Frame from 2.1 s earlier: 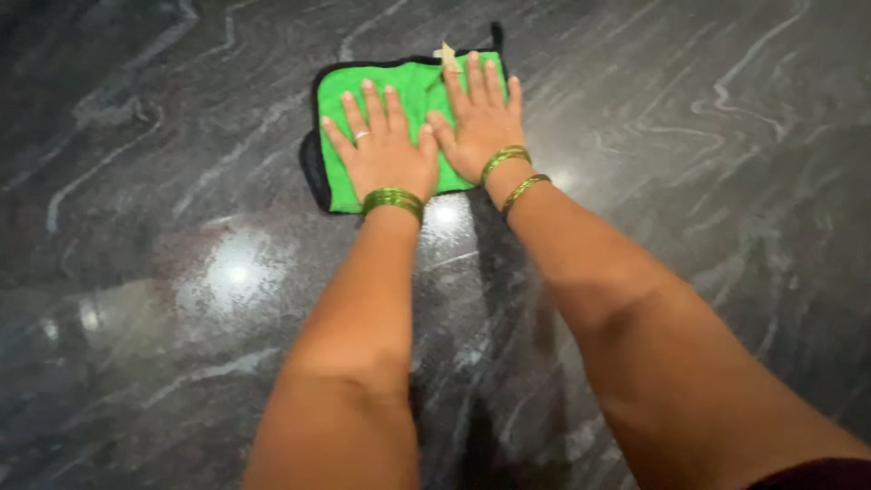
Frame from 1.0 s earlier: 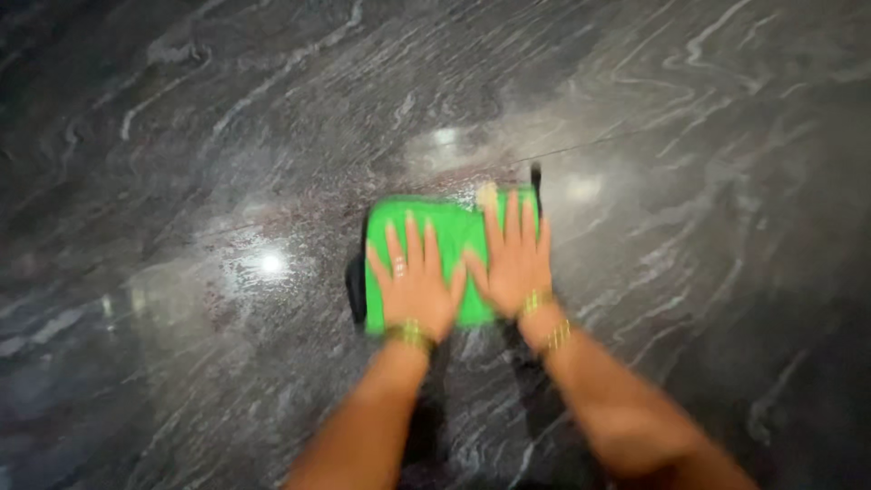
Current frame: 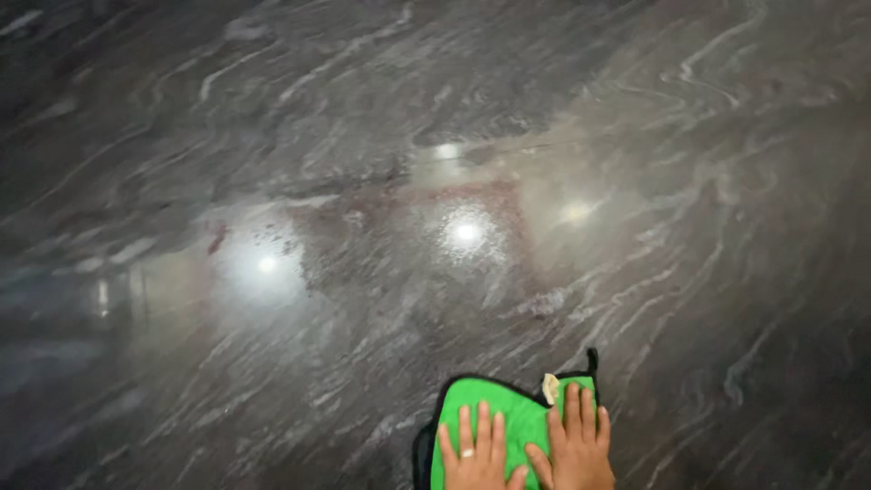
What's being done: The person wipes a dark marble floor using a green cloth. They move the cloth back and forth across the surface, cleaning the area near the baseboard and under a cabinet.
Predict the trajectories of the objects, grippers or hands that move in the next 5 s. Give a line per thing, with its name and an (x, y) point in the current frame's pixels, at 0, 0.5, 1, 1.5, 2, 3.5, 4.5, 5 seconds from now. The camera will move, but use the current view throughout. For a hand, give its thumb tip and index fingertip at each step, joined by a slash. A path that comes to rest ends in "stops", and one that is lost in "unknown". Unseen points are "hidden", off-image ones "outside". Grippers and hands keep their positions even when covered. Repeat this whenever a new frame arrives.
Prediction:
green cloth with black trim: (514, 440) (411, 177) (349, 215) (374, 451) (298, 192) (157, 196) outside (151, 218)
left hand: (530, 453)/(498, 400) (429, 186)/(392, 141) (371, 231)/(325, 186) (376, 472)/(342, 422) (292, 180)/(279, 138) (142, 186)/(125, 142) outside outside
right hand: (528, 435)/(554, 387) (410, 167)/(439, 115) (357, 211)/(374, 153) (382, 459)/(387, 402) (288, 190)/(289, 137) (150, 203)/(146, 157) outside (99, 244)/(109, 178)

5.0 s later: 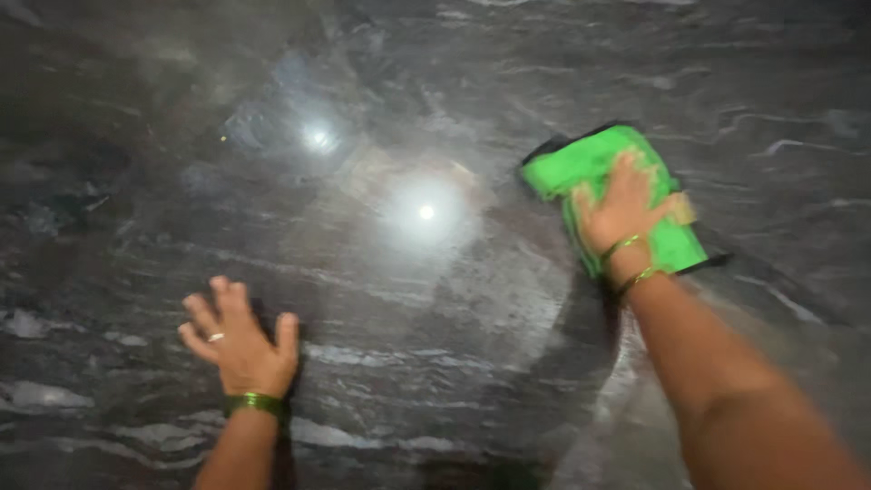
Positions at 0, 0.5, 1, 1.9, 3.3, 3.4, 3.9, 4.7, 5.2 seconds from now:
green cloth with black trim: (619, 201) (418, 250) (564, 143) (471, 117) (272, 51) (222, 82) (225, 281) (114, 210) (294, 408)
left hand: (298, 316)/(254, 278) (297, 302)/(246, 271) (305, 314)/(241, 286) (346, 337)/(278, 311) (356, 327)/(309, 303) (355, 328)/(308, 306) (347, 318)/(258, 289) (218, 460)/(129, 486) (191, 457)/(107, 487)
right hand: (568, 190)/(616, 149) (371, 292)/(371, 239) (495, 128)/(534, 90) (414, 107)/(454, 70) (224, 75)/(234, 30) (180, 119)/(178, 72) (227, 339)/(175, 315) (81, 265)/(66, 213) (299, 478)/(253, 438)

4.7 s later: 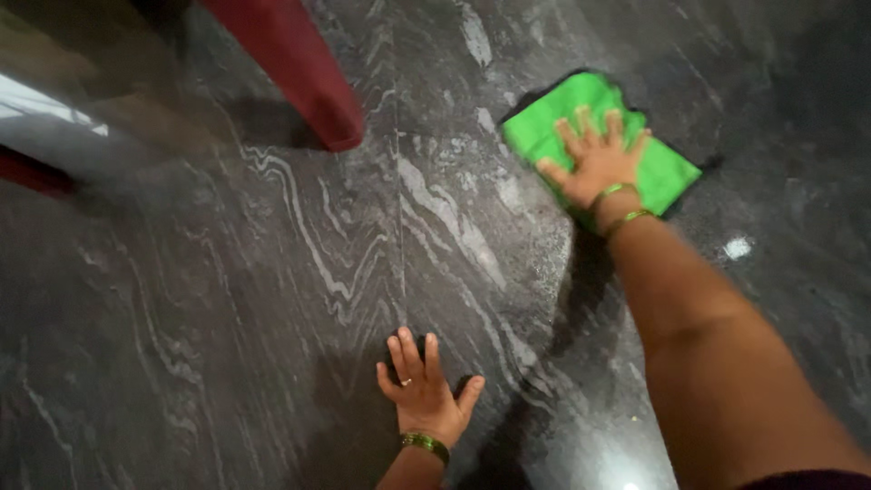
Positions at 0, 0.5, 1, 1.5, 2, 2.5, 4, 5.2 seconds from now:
green cloth with black trim: (599, 150) (589, 426) (537, 160) (454, 360) (513, 474) (517, 422) outside outside
left hand: (477, 376)/(425, 335) (476, 363)/(421, 326) (497, 386)/(438, 338) (422, 440)/(375, 409) (421, 453)/(376, 421) (404, 429)/(354, 402) (399, 466)/(375, 424) (429, 461)/(418, 413)
right hand: (539, 169)/(560, 119) (545, 473)/(536, 407) (472, 165)/(507, 115) (432, 429)/(410, 366) outside/(463, 460) (462, 446)/(490, 383) outside outside

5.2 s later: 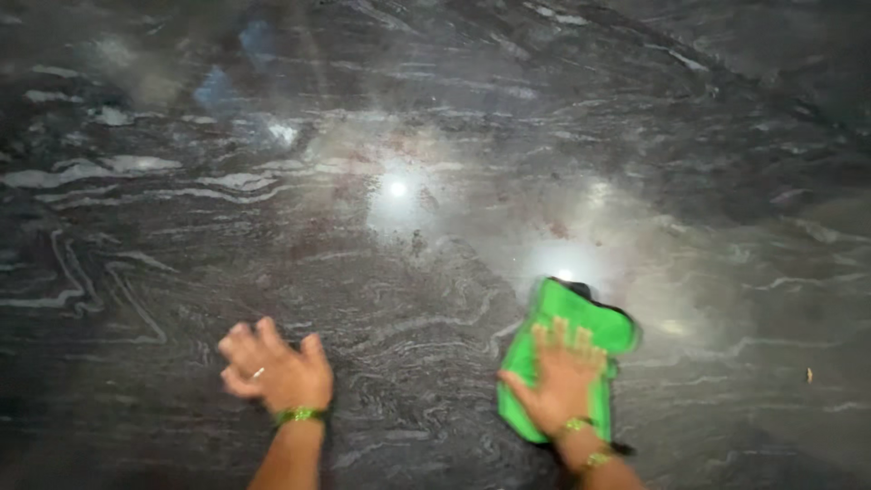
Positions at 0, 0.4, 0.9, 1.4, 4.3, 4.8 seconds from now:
green cloth with black trim: (563, 361) (598, 377) (324, 223) (725, 353) (702, 144) (824, 258)
left hand: (314, 339)/(264, 322) (382, 323)/(335, 298) (375, 338)/(324, 313) (427, 321)/(387, 285) unknown
right hand: (507, 377)/(542, 327) (544, 395)/(565, 348) (276, 257)/(280, 206) (662, 331)/(707, 307) (650, 141)/(684, 106) (780, 212)/(834, 221)

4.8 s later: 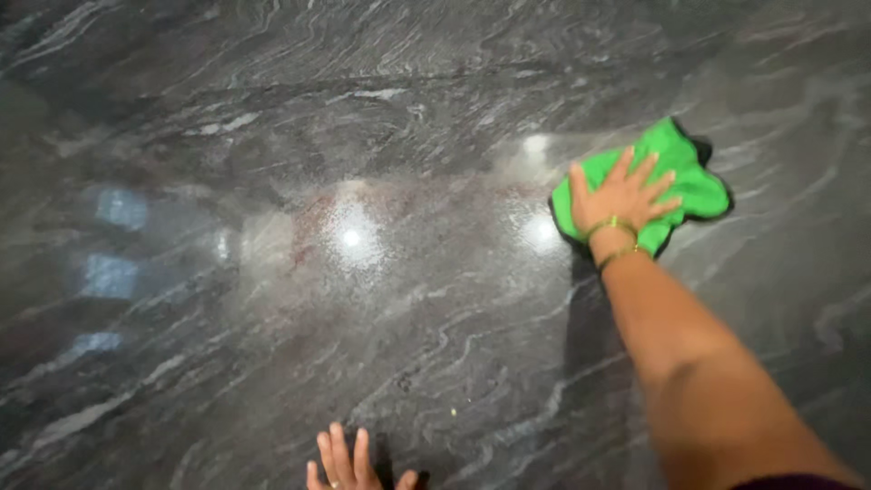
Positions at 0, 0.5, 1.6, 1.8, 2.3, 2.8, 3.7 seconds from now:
green cloth with black trim: (640, 193) (674, 407) (424, 463) outside outside outside outside
left hand: (412, 462)/(356, 426) (408, 431)/(352, 391) outside outside outside outside outside
right hand: (571, 171)/(632, 147) (602, 370)/(672, 356) outside/(382, 473) outside outside outside outside

